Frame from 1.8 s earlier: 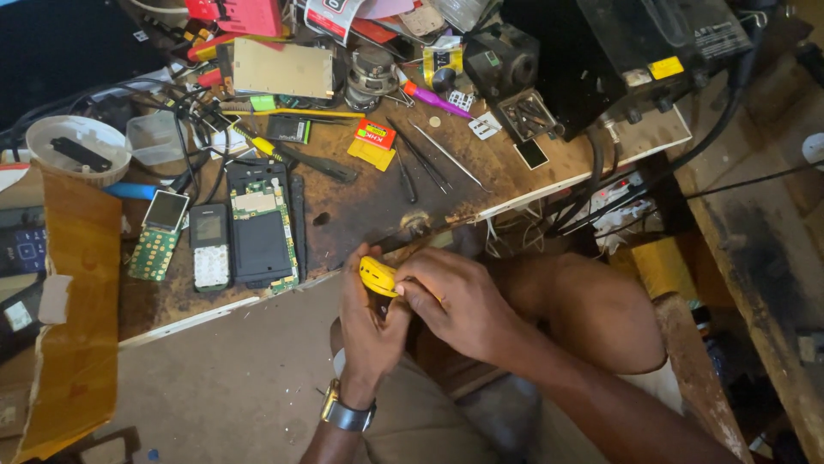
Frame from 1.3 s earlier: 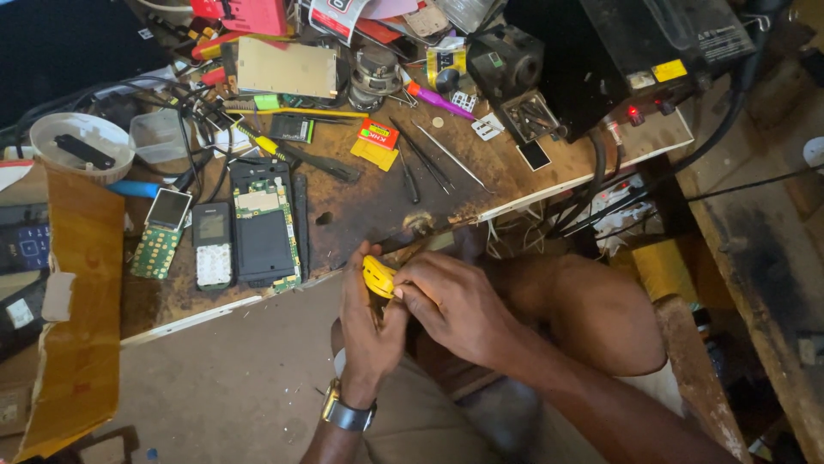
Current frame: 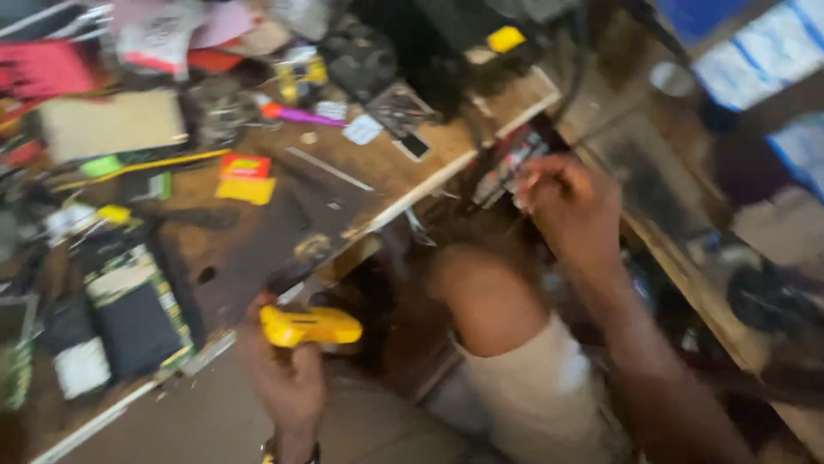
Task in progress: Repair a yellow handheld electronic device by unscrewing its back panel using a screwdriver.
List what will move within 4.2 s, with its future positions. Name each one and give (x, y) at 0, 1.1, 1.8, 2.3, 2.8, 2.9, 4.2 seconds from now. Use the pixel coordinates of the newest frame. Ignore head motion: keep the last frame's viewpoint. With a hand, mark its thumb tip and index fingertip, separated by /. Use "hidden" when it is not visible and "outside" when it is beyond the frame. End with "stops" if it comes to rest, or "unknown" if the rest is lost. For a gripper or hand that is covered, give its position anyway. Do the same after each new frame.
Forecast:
yellow handheld electronic device: (310, 326) (315, 326) (297, 324) (293, 323) (289, 321) (287, 322) (330, 323)
long thin metal pry tool: (330, 169) (333, 174) (371, 218) (374, 400) (343, 409) (343, 408) (401, 258)
left hand: (298, 342)/(265, 303) (306, 342)/(269, 299) (311, 339)/(262, 294) (318, 332)/(260, 297) (320, 331)/(258, 299) (318, 329)/(257, 299) (353, 327)/(298, 286)
right hand: (544, 195)/(528, 182) (376, 191)/(369, 182) (392, 224)/(349, 226) (361, 410)/(337, 378) (329, 415)/(316, 385) (328, 411)/(315, 384) (359, 290)/(345, 300)

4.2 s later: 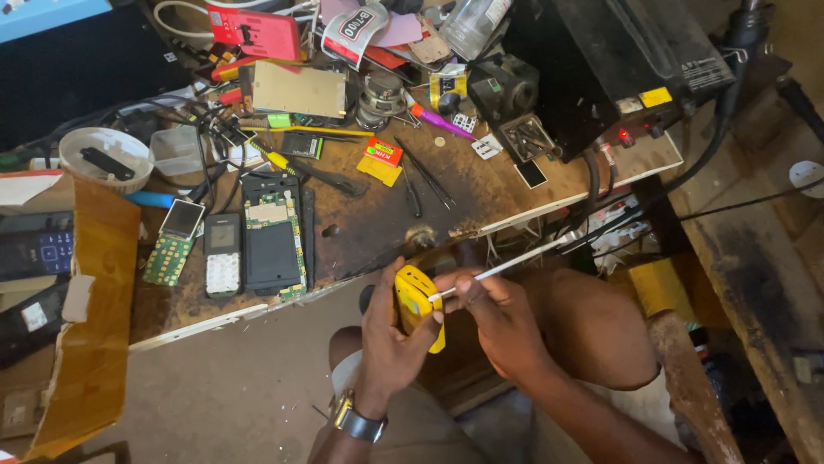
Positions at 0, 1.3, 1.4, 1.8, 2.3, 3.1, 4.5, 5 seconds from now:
yellow handheld electronic device: (418, 304) (422, 309) (422, 309) (416, 310) (419, 313) (429, 322) (418, 319) (421, 315)
long thin metal pry tool: (505, 266) (503, 264) (500, 263) (499, 373) (506, 288) (506, 286) (511, 302) (506, 284)
left hand: (439, 314)/(400, 263) (445, 325)/(408, 275) (445, 327)/(410, 275) (440, 330)/(402, 279) (437, 334)/(403, 282) (447, 343)/(414, 287) (442, 340)/(392, 291) (447, 331)/(403, 282)
right hand: (461, 281)/(439, 288) (460, 293)/(447, 298) (461, 292)/(447, 298) (442, 331)/(432, 317) (443, 311)/(429, 308) (454, 314)/(439, 315) (464, 312)/(445, 308) (468, 298)/(451, 296)

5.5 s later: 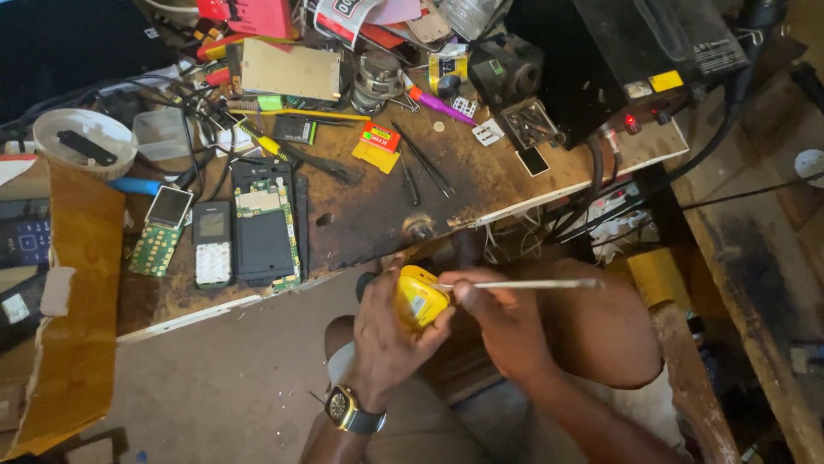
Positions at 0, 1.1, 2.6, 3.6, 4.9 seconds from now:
yellow handheld electronic device: (420, 296) (434, 310) (423, 311) (421, 318) (400, 300)
long thin metal pry tool: (518, 284) (553, 317) (530, 324) (512, 291) (511, 332)
left hand: (447, 310)/(398, 271) (442, 314)/(436, 280) (429, 320)/(421, 283) (454, 335)/(411, 289) (381, 289)/(370, 264)
right hand: (460, 287)/(444, 278) (481, 292)/(468, 280) (463, 315)/(459, 297) (448, 300)/(448, 312) (452, 310)/(436, 290)

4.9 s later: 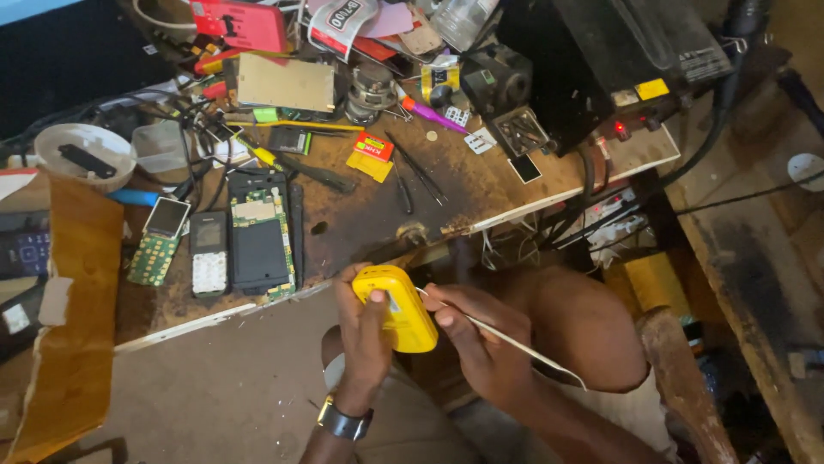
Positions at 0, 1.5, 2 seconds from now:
long thin metal pry tool: (505, 338) (511, 355) (510, 355)
left hand: (377, 296)/(368, 272) (391, 308)/(378, 275) (393, 309)/(379, 273)

